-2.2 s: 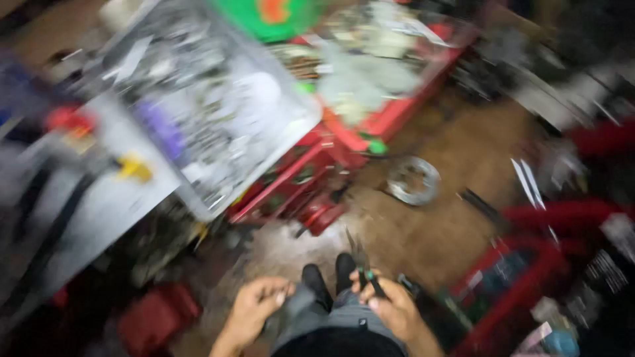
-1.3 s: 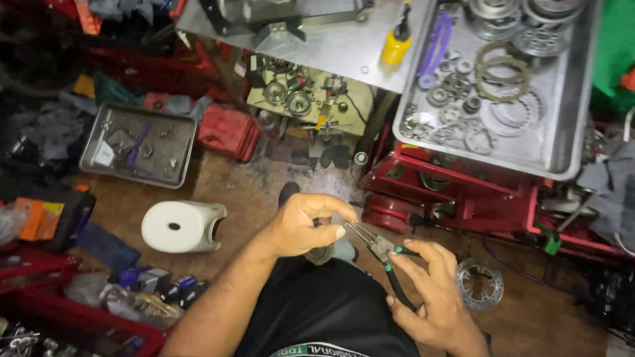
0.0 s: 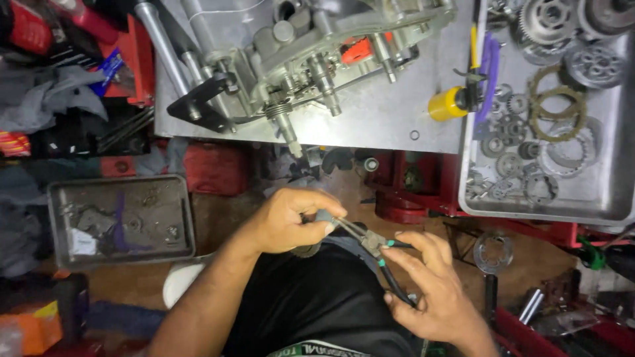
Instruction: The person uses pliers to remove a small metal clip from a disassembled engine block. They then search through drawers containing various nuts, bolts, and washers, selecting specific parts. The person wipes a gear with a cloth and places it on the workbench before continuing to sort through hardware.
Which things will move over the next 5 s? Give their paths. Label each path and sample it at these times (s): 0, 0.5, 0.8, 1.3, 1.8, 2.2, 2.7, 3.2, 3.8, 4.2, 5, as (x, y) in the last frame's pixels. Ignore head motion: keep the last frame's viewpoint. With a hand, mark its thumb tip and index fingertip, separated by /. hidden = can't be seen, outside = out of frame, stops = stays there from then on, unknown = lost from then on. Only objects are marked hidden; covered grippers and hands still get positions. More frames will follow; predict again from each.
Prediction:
circlip pliers with black and teal handles: (375, 244) (378, 233) (376, 229) (367, 220) (339, 167) (313, 145) (307, 139) (308, 136) (312, 133) (353, 151) (388, 103)
dark metal gear: (306, 247) (307, 230) (306, 225) (304, 215) hidden hidden hidden (287, 147) (286, 144) (290, 146) (271, 171)
tiny metal circlip: (335, 219) (339, 206) (338, 200) (334, 186) (318, 122) hidden hidden hidden hidden hidden hidden
left hand: (330, 226)/(342, 214) (334, 211)/(346, 200) (332, 205)/(345, 195) (329, 193)/(344, 183) (292, 136)/(292, 125) (282, 132)/(279, 102) (284, 133)/(275, 95) (279, 131)/(272, 97) (279, 127)/(275, 94) (281, 129)/(276, 99) (279, 135)/(272, 92)
right hand: (389, 293)/(386, 252) (394, 287)/(389, 240) (393, 284)/(388, 237) (377, 276)/(378, 230) (357, 218)/(346, 174) (333, 193)/(320, 155) (332, 188)/(313, 149) (336, 185)/(312, 150) (341, 183)/(315, 147) (350, 188)/(363, 153) (411, 138)/(413, 124)

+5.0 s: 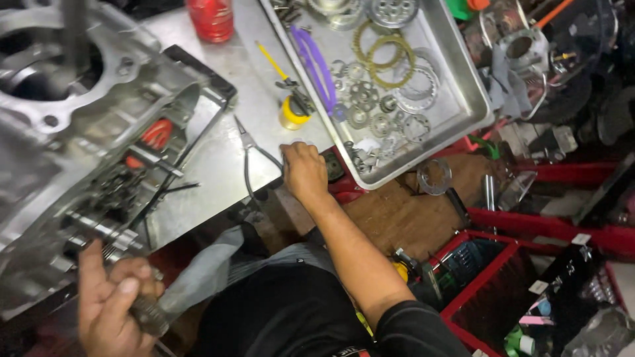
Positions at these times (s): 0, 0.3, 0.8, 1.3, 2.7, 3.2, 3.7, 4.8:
dark metal gear: (149, 316) (145, 314) (140, 314) (190, 317) (159, 338) (156, 345) (155, 352) outside
small metal washer: hidden hidden (284, 158) (180, 279) hidden hidden hidden hidden
left hand: (131, 282)/(101, 239) (123, 284)/(74, 243) (116, 286)/(70, 248) (180, 280)/(182, 276) (131, 307)/(131, 303) (116, 316)/(126, 307) (113, 328)/(127, 316) (139, 337)/(137, 324)
right hand: (289, 162)/(282, 149) (289, 159)/(288, 159) (288, 165)/(289, 156) (194, 273)/(180, 274) (102, 251)/(102, 243) (86, 256)/(93, 243) (88, 252)/(95, 241) (153, 261)/(153, 244)

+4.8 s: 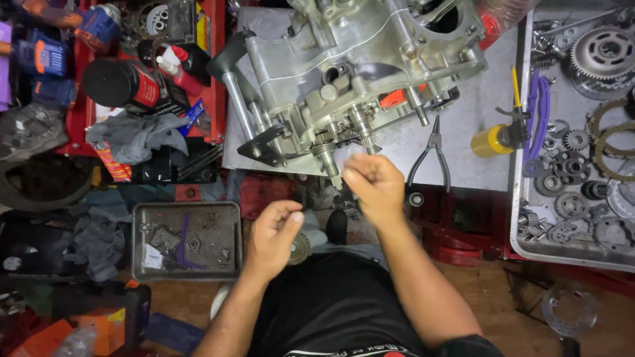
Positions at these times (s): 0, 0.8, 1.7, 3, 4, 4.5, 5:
dark metal gear: (296, 248) hidden (371, 269) outside hidden hidden hidden
small metal washer: hidden (375, 232) (365, 236) outside outside outside outside
left hand: (298, 214)/(300, 206) (359, 243)/(360, 229) (370, 246)/(369, 242) outside outside outside outside
right hand: (344, 171)/(352, 160) (384, 241)/(368, 228) (378, 251)/(367, 239) outside outside outside outside

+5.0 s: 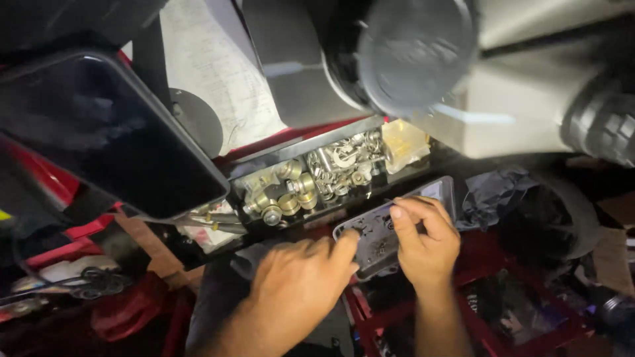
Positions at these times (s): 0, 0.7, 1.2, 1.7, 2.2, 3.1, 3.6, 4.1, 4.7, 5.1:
dark metal gear: hidden hidden hidden hidden (286, 263) (292, 260) (296, 258) (295, 257) (306, 239) (289, 232)
left hand: (352, 270)/(346, 243) (339, 229)/(330, 169) (328, 212)/(348, 166) (312, 221)/(324, 196) (317, 235)/(325, 213) (309, 223)/(330, 190) (330, 224)/(332, 199) (330, 220)/(324, 198) (339, 210)/(324, 194) (323, 218)/(325, 202)
right hand: (396, 209)/(398, 202) (396, 189)/(415, 215) (381, 181)/(381, 171) (380, 190)/(375, 181) (364, 205)/(357, 191) (362, 222)/(345, 183) (363, 218)/(348, 190) (353, 218)/(333, 197) (347, 223)/(339, 196) (353, 224)/(344, 197)

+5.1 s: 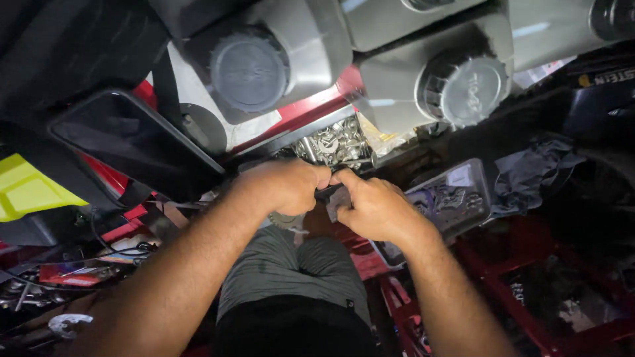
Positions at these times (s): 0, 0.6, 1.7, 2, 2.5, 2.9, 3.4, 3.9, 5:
dark metal gear: (286, 217) hidden hidden hidden hidden (343, 243) (350, 285) (335, 291) (331, 288)
left hand: (313, 204)/(319, 191) (301, 204)/(311, 175) (296, 194)/(313, 174) (306, 192)/(318, 177) (308, 190)/(310, 167) (318, 230)/(322, 228) (342, 184)/(332, 185) (328, 174)/(333, 176) (345, 170)/(328, 171)
right hand: (340, 209)/(335, 186) (354, 197)/(347, 178) (356, 198)/(338, 176) (353, 197)/(338, 179) (356, 204)/(341, 173) (336, 259)/(336, 244) (335, 292)/(328, 278) (321, 293)/(317, 275) (317, 287)/(320, 268)

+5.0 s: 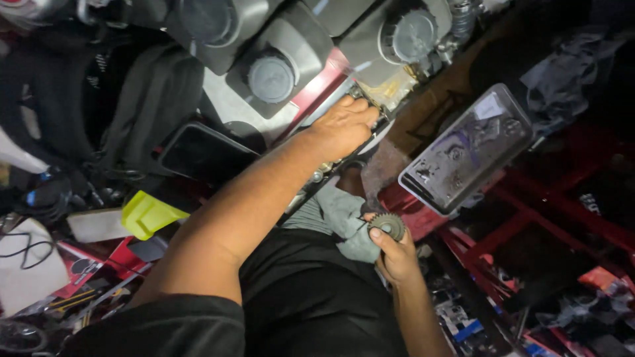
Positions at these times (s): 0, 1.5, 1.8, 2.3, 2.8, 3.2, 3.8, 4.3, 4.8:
dark metal gear: (386, 229) (385, 236) (385, 235) (383, 233) (384, 231) (377, 231) (383, 236) (397, 240) (394, 236)
left hand: (366, 127)/(352, 134) (367, 126)/(384, 119) (362, 131)/(366, 138) (368, 136)/(367, 140) (365, 135)/(367, 140) (361, 140)/(355, 144) (352, 124)/(355, 127) (363, 133)/(361, 134) (365, 134)/(363, 139)
right hand: (374, 232)/(372, 217) (370, 242)/(370, 225) (372, 241)/(372, 224) (367, 238)/(366, 222) (369, 236)/(369, 219) (362, 236)/(361, 219) (368, 240)/(368, 223) (384, 243)/(382, 229) (381, 241)/(378, 227)

